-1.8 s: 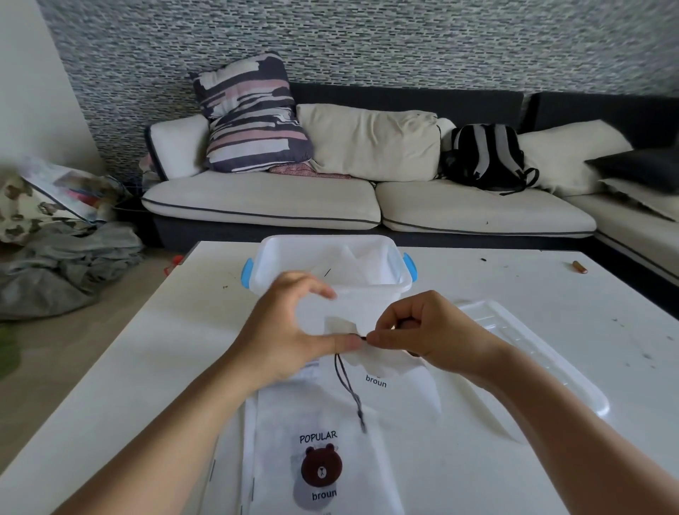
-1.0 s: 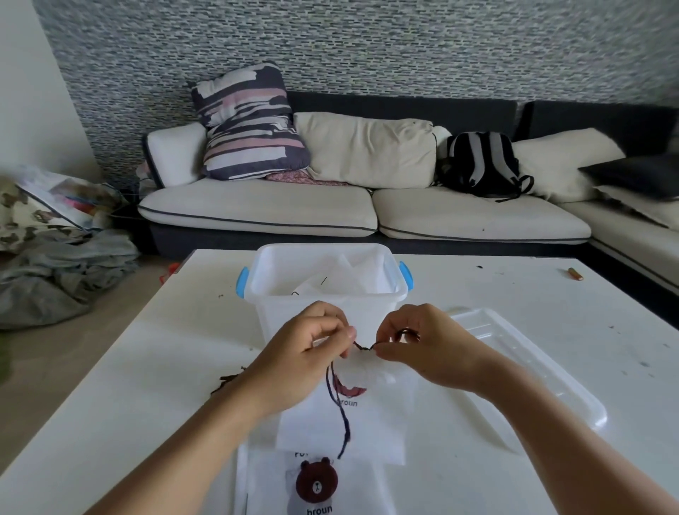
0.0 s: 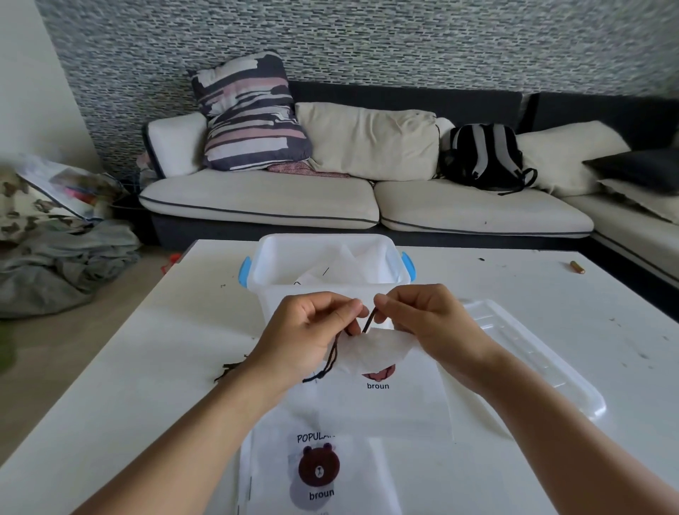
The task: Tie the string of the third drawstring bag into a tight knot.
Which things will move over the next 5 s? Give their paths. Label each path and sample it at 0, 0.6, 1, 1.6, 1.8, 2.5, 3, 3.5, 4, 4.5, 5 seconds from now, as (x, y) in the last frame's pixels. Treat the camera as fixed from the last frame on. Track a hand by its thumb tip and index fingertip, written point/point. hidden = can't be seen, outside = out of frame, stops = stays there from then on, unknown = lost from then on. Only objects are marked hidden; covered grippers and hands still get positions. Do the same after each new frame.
white drawstring bag with bear print: (380, 380) (371, 412) (386, 414) (370, 405) (370, 416) (361, 396) (368, 406) (344, 392) (351, 391) (342, 385) (353, 396)
left hand: (356, 301)/(366, 317) (361, 309)/(368, 336) (368, 312)/(371, 339) (360, 304)/(363, 312) (372, 320)/(377, 324) (363, 317)/(367, 316) (367, 326)/(372, 301) (373, 323)/(383, 292) (349, 301)/(358, 289) (349, 296)/(338, 266) (353, 306)/(364, 307)
right hand: (375, 295)/(380, 327) (368, 309)/(360, 301) (382, 301)/(375, 307) (380, 317)/(393, 329) (382, 307)/(374, 318) (375, 297)/(368, 290) (361, 301)/(357, 305) (374, 302)/(375, 273) (378, 299)/(373, 297) (360, 304)/(355, 309) (365, 304)/(365, 320)

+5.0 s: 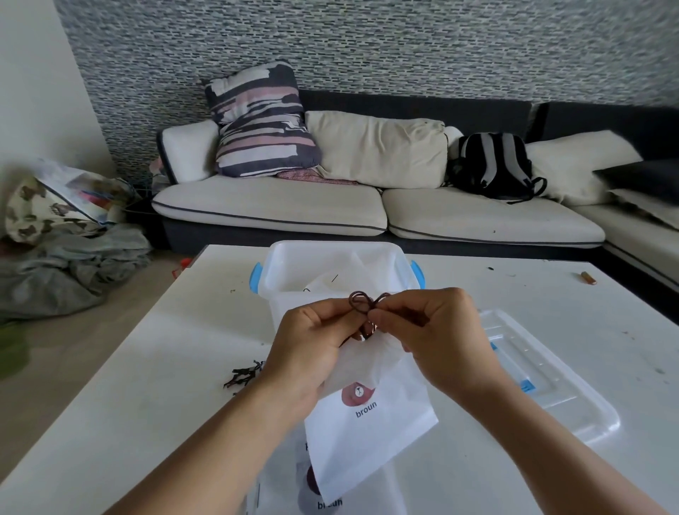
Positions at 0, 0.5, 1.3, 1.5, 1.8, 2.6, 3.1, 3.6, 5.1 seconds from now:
white drawstring bag with bear print: (364, 406) (365, 404) (367, 414) (367, 420) (358, 409) (350, 437) (375, 428) (378, 415) (369, 406)
left hand: (364, 314)/(375, 316) (372, 315)/(392, 303) (375, 314)/(386, 315) (367, 315)/(377, 321) (364, 303)/(371, 312) (371, 320)/(378, 321) (362, 323)/(368, 317) (366, 316)/(371, 313) (367, 326)/(374, 323)
right hand: (377, 313)/(377, 329) (387, 307)/(385, 320) (381, 317)/(371, 318) (382, 316)/(361, 318) (397, 282)/(398, 281) (373, 317)/(381, 321) (354, 352)/(375, 362) (362, 343)/(358, 336) (369, 339)/(356, 342)

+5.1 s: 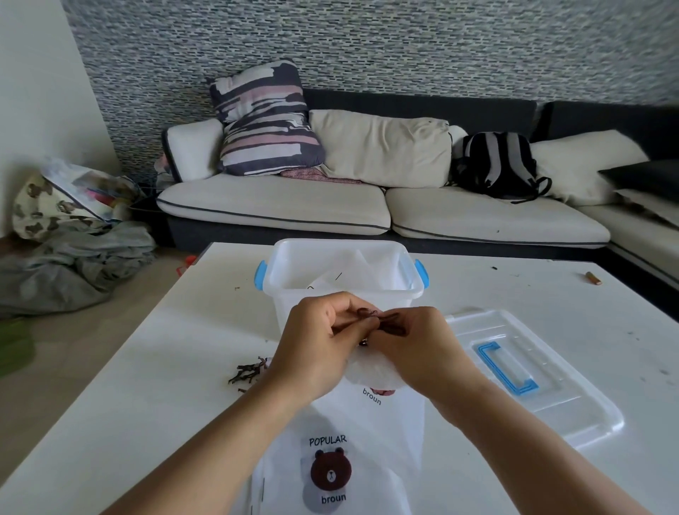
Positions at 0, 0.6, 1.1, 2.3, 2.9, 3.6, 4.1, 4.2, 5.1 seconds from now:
white drawstring bag with bear print: (373, 401) (373, 406) (369, 406) (353, 396) (366, 413) (387, 431) (373, 414) (370, 422) (387, 428)
left hand: (372, 323)/(379, 320) (367, 312)/(369, 307) (368, 313)/(377, 311) (362, 312)/(370, 311) (371, 318)/(375, 310) (366, 354)/(377, 340) (359, 312)/(369, 303) (362, 311)/(370, 301) (353, 319)/(362, 306)
right hand: (374, 336)/(361, 339) (370, 332)/(369, 343) (386, 329)/(373, 305) (370, 329)/(366, 325) (366, 333)/(366, 317) (372, 359)/(367, 368) (373, 322)/(343, 335) (373, 321)/(342, 332) (369, 322)/(343, 324)

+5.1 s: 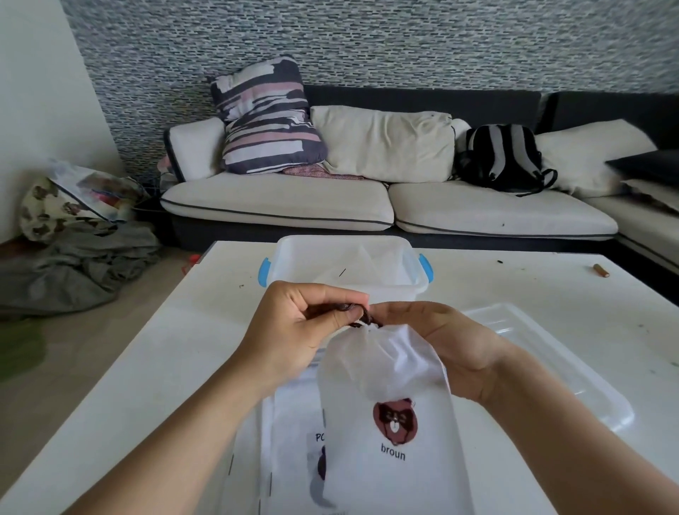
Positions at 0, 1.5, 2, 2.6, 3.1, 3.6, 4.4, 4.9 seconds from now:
white drawstring bag with bear print: (393, 423) (342, 413) (332, 406) (326, 415) (321, 414) (336, 403) (321, 384) (327, 416)
left hand: (356, 314)/(365, 300) (304, 319)/(315, 306) (304, 324)/(315, 310) (304, 320)/(313, 309) (295, 316)/(302, 302) (299, 324)/(309, 313) (275, 319)/(287, 307) (284, 328)/(295, 322)
right hand: (373, 316)/(347, 319) (309, 323)/(316, 342) (306, 347)/(332, 342) (305, 341)/(304, 322) (324, 325)/(306, 318) (323, 328)/(303, 335) (310, 323)/(301, 337) (303, 324)/(293, 341)

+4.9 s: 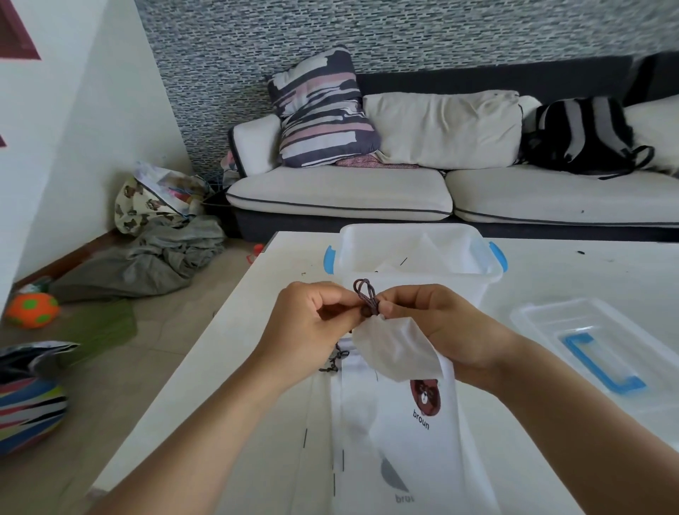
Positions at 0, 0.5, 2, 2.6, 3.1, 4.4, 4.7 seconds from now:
white drawstring bag with bear print: (406, 398) (402, 395) (353, 371) (350, 392) (347, 383) (361, 391) (361, 395)
left hand: (360, 310)/(373, 305) (347, 310)/(356, 299) (319, 301)/(335, 289) (312, 316)/(320, 312) (312, 324)/(313, 340) (314, 324)/(330, 302) (316, 320)/(329, 311)
right hand: (380, 308)/(369, 324) (361, 305)/(349, 323) (338, 304)/(331, 320) (323, 315)/(322, 331) (314, 324)/(308, 341) (335, 319)/(322, 333) (324, 316)/(317, 331)

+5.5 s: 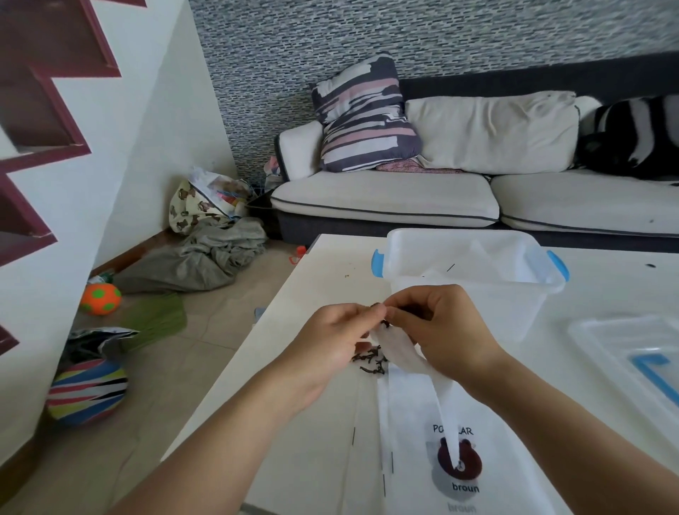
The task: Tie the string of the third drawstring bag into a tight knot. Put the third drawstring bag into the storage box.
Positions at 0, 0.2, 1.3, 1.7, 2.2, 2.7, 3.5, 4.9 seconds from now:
white drawstring bag with bear print: (426, 382) (421, 380) (426, 366) (403, 362) (360, 285) (317, 243) hidden hidden
left hand: (384, 306)/(394, 327) (373, 319)/(374, 322) (340, 305)/(347, 305) (385, 331)/(377, 293) (324, 279)/(328, 272) (310, 265)/(308, 252) (371, 345)/(349, 325) (335, 291)/(335, 290)
right hand: (388, 309)/(380, 317) (386, 314)/(378, 318) (419, 314)/(419, 299) (392, 282)/(384, 282) (427, 285)/(432, 275) (340, 297)/(333, 210) (392, 272)/(402, 286) (328, 297)/(337, 309)

